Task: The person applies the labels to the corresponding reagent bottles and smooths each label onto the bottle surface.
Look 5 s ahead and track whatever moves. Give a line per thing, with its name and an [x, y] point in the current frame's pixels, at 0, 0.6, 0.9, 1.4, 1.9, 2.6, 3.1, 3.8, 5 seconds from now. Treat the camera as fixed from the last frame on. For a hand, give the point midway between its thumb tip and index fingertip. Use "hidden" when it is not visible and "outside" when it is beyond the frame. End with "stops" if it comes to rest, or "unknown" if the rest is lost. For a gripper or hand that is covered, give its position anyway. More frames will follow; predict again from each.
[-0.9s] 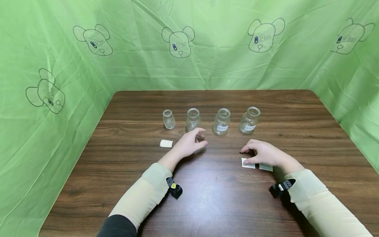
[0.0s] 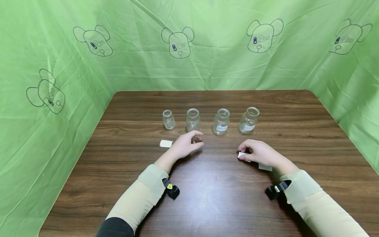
white adhesive label: [243, 157] [225, 145] [215, 143] [211, 143] [210, 141] [209, 140] [210, 138] [211, 138] [207, 136]
label backing paper: hidden hidden hidden hidden hidden [205, 142] [189, 141] [168, 142] [163, 144]
left hand: [202, 140] [207, 145] [208, 146] [208, 146] [209, 145] [199, 145] [181, 145] [161, 147] [166, 140]
right hand: [239, 155] [224, 146] [215, 144] [211, 145] [210, 146] [215, 142] [218, 139] [219, 139] [215, 137]

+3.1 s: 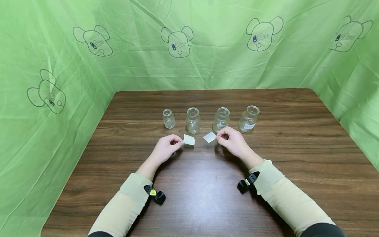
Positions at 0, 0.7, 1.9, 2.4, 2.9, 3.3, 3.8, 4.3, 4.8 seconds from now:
white adhesive label: [210, 137] [211, 137] [207, 135] [200, 131] [197, 133] [197, 129] [195, 130] stops
label backing paper: [189, 140] [168, 141] [162, 143] stops
left hand: [181, 144] [161, 146] [166, 140] [190, 138] [195, 135] [193, 134] [189, 134] [189, 132] [188, 129]
right hand: [218, 138] [219, 138] [215, 136] [207, 134] [199, 136] [196, 136] [199, 130] stops

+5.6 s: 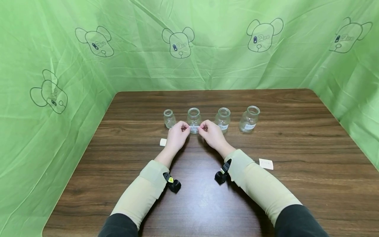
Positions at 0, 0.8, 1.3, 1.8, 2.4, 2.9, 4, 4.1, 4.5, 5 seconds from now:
left hand: [188, 128] [186, 129] [186, 119] [188, 120] [186, 123] [188, 123] [187, 121] [186, 121] [183, 125] [178, 129]
right hand: [199, 129] [200, 131] [196, 118] [196, 119] [196, 121] [197, 120] [201, 123] [201, 125] [212, 134] [232, 138]

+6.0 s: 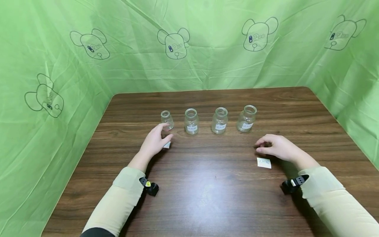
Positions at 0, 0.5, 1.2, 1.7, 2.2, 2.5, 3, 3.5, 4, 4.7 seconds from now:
white adhesive label: [264, 163] [264, 163] [261, 155] [259, 152] [246, 144] [235, 141] [219, 140] [205, 139] [203, 139] hidden
left hand: [169, 130] [164, 132] [162, 132] [163, 132] [165, 131] [172, 131] [185, 137] [197, 141] stops
right hand: [257, 148] [262, 157] [261, 155] [259, 153] [246, 145] [235, 143] [218, 141] [205, 141] [203, 141] [202, 140]

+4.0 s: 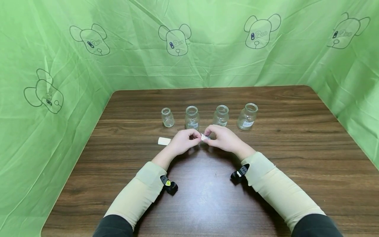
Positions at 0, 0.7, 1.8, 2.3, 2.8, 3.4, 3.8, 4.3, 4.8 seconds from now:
label backing paper: hidden hidden [191, 134] [179, 133] [169, 137] [161, 139] stops
left hand: [200, 140] [201, 139] [184, 137] [172, 137] [161, 140] [152, 143] [150, 141] [150, 143] [151, 140]
right hand: [204, 139] [203, 138] [213, 136] [216, 137] stops

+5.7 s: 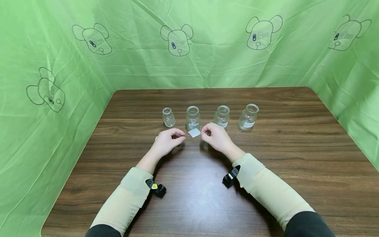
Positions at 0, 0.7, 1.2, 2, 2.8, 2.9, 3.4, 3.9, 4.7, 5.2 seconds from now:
white adhesive label: [194, 132] [188, 130] [178, 129] [171, 130] [167, 125] stops
left hand: [183, 137] [185, 134] [173, 132] [166, 131] [161, 125] [161, 124] [161, 123] [161, 123] [160, 119] [164, 119]
right hand: [202, 134] [188, 136] [185, 134] [175, 130] [172, 127] [171, 127] [172, 125] [172, 124] [173, 119] [169, 121]

